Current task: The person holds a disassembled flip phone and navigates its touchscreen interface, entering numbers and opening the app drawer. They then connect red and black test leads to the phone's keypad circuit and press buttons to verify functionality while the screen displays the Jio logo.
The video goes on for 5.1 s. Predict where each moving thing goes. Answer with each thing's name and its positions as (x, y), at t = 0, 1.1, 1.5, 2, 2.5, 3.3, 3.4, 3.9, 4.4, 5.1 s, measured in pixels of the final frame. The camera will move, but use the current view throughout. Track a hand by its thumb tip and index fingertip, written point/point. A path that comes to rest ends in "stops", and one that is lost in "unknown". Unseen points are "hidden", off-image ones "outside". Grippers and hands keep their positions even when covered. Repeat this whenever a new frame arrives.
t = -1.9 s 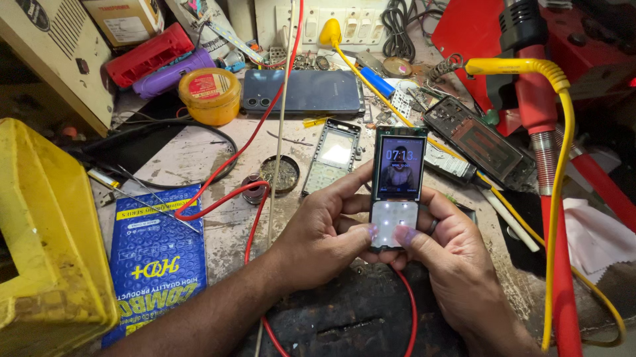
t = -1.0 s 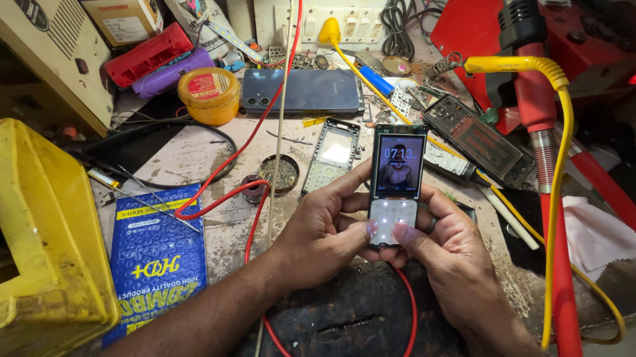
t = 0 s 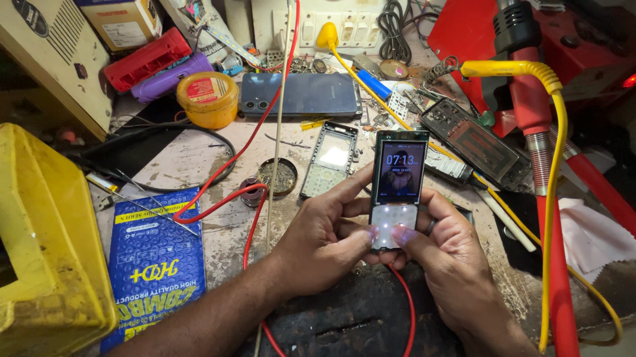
right hand: (398, 230)/(390, 196) (398, 228)/(391, 198) (401, 230)/(390, 199) (412, 228)/(392, 193) (407, 223)/(391, 194) (408, 225)/(392, 191) (407, 225)/(390, 191) (392, 236)/(390, 187) stops

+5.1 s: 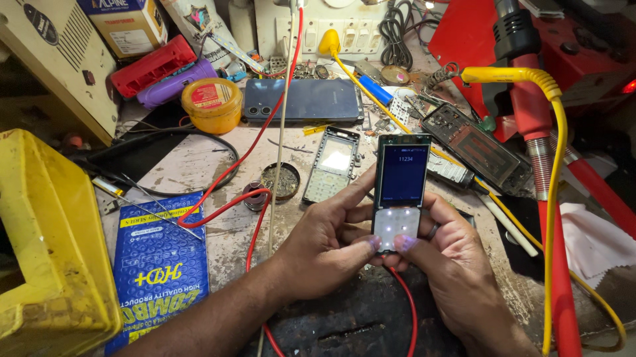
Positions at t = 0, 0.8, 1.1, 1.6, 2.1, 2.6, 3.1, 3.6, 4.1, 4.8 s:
left hand: (371, 245)/(379, 159) (370, 243)/(367, 154) (365, 242)/(371, 150) (370, 243)/(371, 151) (370, 245)/(369, 152) (369, 245)/(368, 149) (373, 244)/(367, 149) (375, 243)/(367, 149) (366, 240)/(365, 146) (370, 231)/(375, 158)
right hand: (397, 236)/(392, 199) (407, 234)/(394, 194) (409, 234)/(395, 194) (408, 235)/(395, 193) (392, 240)/(391, 193) (393, 241)/(390, 196) (395, 240)/(391, 195) (397, 238)/(393, 198) (410, 240)/(394, 195) (400, 238)/(387, 194)

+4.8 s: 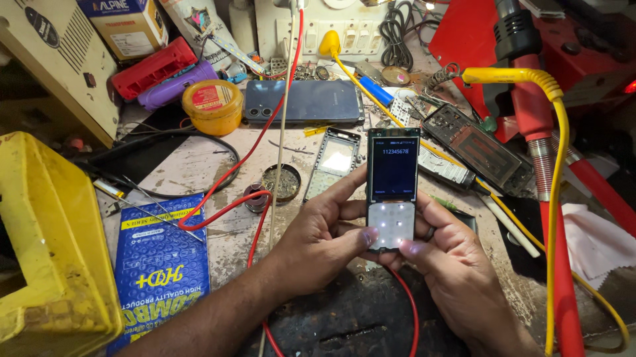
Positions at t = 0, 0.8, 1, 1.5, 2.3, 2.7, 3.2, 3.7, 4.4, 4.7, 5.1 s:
left hand: (371, 232)/(376, 159) (373, 229)/(373, 160) (374, 231)/(380, 164) (373, 227)/(376, 163) (379, 233)/(390, 171) (378, 226)/(381, 166) (381, 231)/(384, 167) (380, 231)/(383, 169) (377, 227)/(379, 166) stops
right hand: (401, 239)/(388, 195) (409, 241)/(392, 195) (407, 236)/(390, 196) (404, 241)/(391, 197) (406, 237)/(390, 195) (390, 252)/(392, 188) (385, 245)/(393, 191) (384, 246)/(386, 200) (401, 242)/(395, 194) (398, 242)/(393, 197) (396, 240)/(386, 193)

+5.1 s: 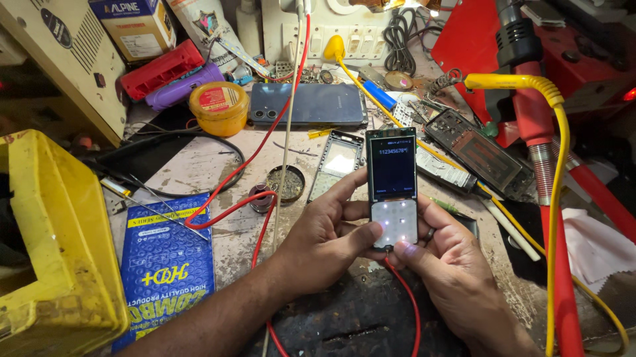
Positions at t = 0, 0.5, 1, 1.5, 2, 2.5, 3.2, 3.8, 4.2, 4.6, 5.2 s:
left hand: (379, 227)/(378, 165) (373, 225)/(374, 165) (375, 225)/(378, 166) (379, 231)/(380, 167) (380, 232)/(384, 171) (378, 228)/(380, 167) (378, 229)/(379, 167) (380, 230)/(382, 169) (373, 218)/(382, 168) (373, 233)/(387, 171) (376, 233)/(389, 171)
right hand: (398, 242)/(388, 195) (417, 251)/(396, 198) (407, 246)/(393, 197) (412, 242)/(395, 199) (405, 238)/(390, 202) (407, 242)/(391, 202) (406, 241)/(392, 202) (403, 235)/(387, 203) (406, 235)/(390, 200) (418, 227)/(397, 207) (419, 226)/(397, 208)

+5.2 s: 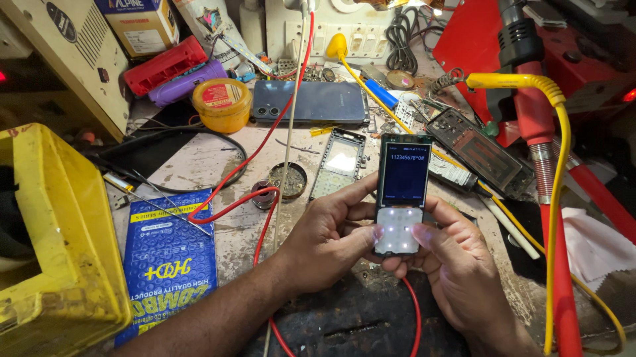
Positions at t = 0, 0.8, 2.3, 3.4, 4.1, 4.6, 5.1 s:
left hand: (377, 230)/(390, 170) (375, 231)/(393, 168) (373, 238)/(393, 166) (382, 234)/(390, 164) (379, 235)/(387, 163) (372, 241)/(385, 159) (374, 239)/(381, 161)
right hand: (420, 224)/(398, 206) (401, 234)/(395, 203) (417, 225)/(398, 201) (401, 234)/(394, 203) (405, 234)/(394, 203) (415, 232)/(395, 199) (408, 237)/(394, 199)

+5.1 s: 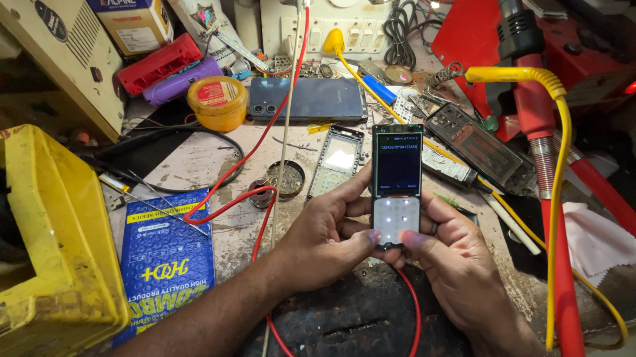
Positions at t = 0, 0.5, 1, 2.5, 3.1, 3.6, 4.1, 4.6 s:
left hand: (372, 236)/(379, 157) (371, 237)/(381, 157) (379, 240)/(385, 157) (380, 218)/(387, 166) (381, 224)/(387, 167) (377, 216)/(380, 162) (379, 219)/(380, 163) (374, 215)/(377, 160)
right hand: (407, 233)/(393, 195) (398, 233)/(391, 195) (401, 233)/(396, 193) (407, 233)/(394, 187) (387, 237)/(387, 192) (401, 237)/(392, 194) (398, 240)/(390, 199) (416, 244)/(394, 193)

